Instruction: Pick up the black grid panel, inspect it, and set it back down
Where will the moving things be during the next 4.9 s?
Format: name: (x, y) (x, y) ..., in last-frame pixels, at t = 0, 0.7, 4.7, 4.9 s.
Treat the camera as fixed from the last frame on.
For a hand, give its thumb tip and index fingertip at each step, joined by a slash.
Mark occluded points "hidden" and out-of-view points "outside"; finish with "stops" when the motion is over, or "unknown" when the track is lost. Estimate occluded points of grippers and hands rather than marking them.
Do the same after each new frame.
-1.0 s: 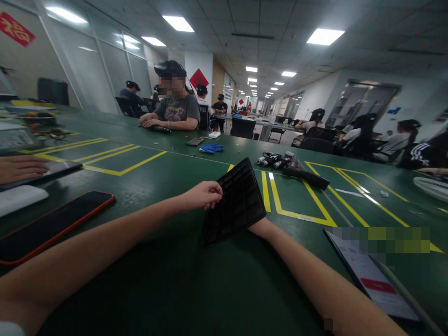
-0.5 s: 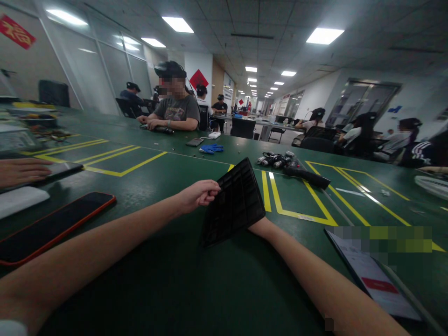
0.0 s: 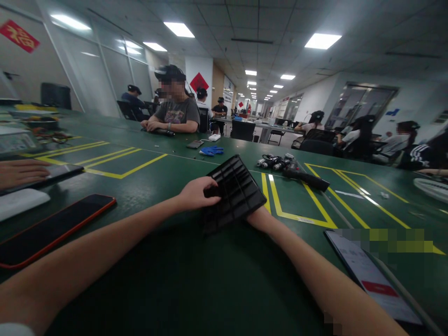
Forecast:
black grid panel: (233, 194) (169, 174) (241, 201) (240, 201)
left hand: (218, 198)/(216, 188) (175, 161)/(175, 166) (225, 199)/(225, 197) (225, 199)/(225, 198)
right hand: (238, 207)/(232, 200) (264, 191)/(270, 181) (237, 207)/(232, 198) (239, 207)/(232, 198)

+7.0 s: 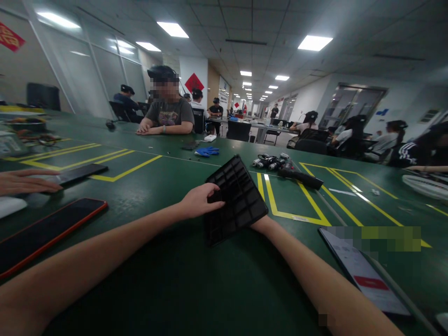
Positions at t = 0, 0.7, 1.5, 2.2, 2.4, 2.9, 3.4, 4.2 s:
black grid panel: (234, 199) (169, 176) (159, 176) (159, 176) (159, 176) (161, 176) (230, 196) (234, 205)
left hand: (223, 202)/(218, 190) (170, 171)/(157, 173) (223, 223)/(232, 213) (206, 190)/(204, 191) (179, 166)/(182, 168) (169, 178)/(156, 181) (219, 198)/(217, 193) (202, 190)/(202, 188)
right hand: (236, 205)/(231, 191) (272, 193)/(274, 185) (259, 191)/(263, 182) (268, 195)/(270, 190) (268, 195)/(270, 190) (269, 195)/(275, 190) (232, 209)/(228, 198) (227, 213)/(222, 206)

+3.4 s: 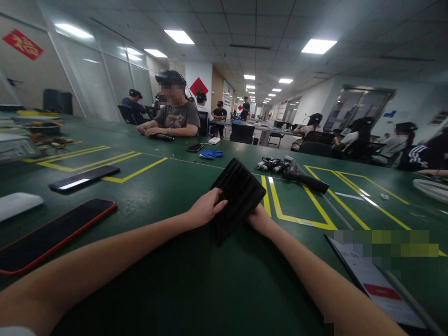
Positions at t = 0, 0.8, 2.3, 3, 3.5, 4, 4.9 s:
black grid panel: (236, 199) (240, 208) (240, 207) (240, 207) (240, 208) (234, 202) (168, 179)
left hand: (226, 201)/(223, 196) (209, 193)/(209, 190) (228, 200)/(222, 206) (226, 202)/(219, 209) (222, 200)/(219, 198) (220, 205)/(217, 196) (202, 188)/(211, 180)
right hand: (238, 212)/(234, 200) (234, 216)/(228, 209) (235, 214)/(228, 208) (235, 216)/(228, 207) (234, 215)/(227, 201) unknown

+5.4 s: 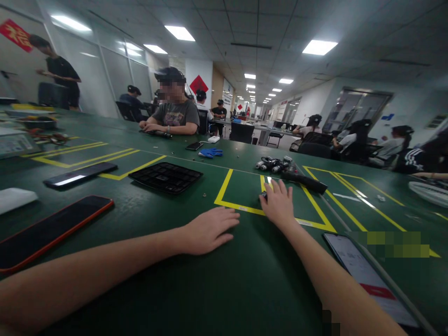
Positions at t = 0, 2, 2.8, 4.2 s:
black grid panel: (166, 177) (234, 196) (237, 208) (237, 207)
left hand: (230, 233)/(239, 220) (222, 198)/(218, 193) (212, 190)/(209, 195) (220, 206)/(220, 209)
right hand: (260, 195)/(264, 185) (235, 209)/(234, 199) (232, 216)/(229, 199) (233, 215)/(230, 199)

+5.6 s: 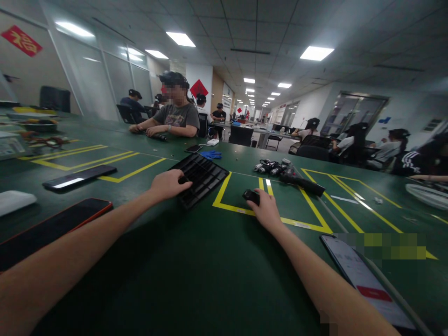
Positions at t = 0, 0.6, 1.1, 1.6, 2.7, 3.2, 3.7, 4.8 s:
black grid panel: (198, 179) (163, 181) (163, 181) (163, 181) (174, 183) (228, 206) (227, 207) (232, 211)
small black plastic block: (253, 197) (270, 204) (270, 204) (260, 202) (259, 202) hidden hidden hidden
left hand: (192, 184)/(183, 182) (190, 181)/(199, 175) (219, 217)/(226, 208) (226, 225)/(226, 220) (180, 185)/(170, 186) (219, 208)/(219, 202) (218, 210)/(217, 203) (205, 201)/(204, 198)
right hand: (249, 201)/(252, 190) (240, 205)/(244, 192) (238, 205)/(238, 195) (257, 204)/(261, 197) (255, 204)/(257, 198) (231, 219)/(224, 210) (229, 220)/(226, 209) (228, 220)/(223, 205)

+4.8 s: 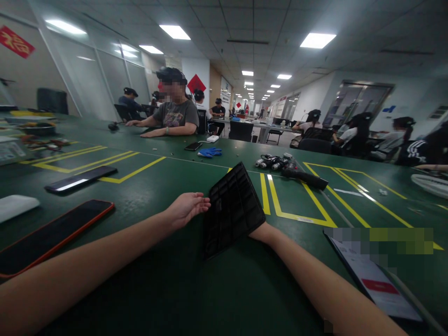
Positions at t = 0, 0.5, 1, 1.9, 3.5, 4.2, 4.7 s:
black grid panel: (233, 210) (232, 210) (233, 210) hidden hidden (165, 181) (165, 181)
left hand: (205, 200)/(204, 196) (213, 206)/(215, 205) (216, 209)/(219, 208) (212, 197)/(209, 197) unknown

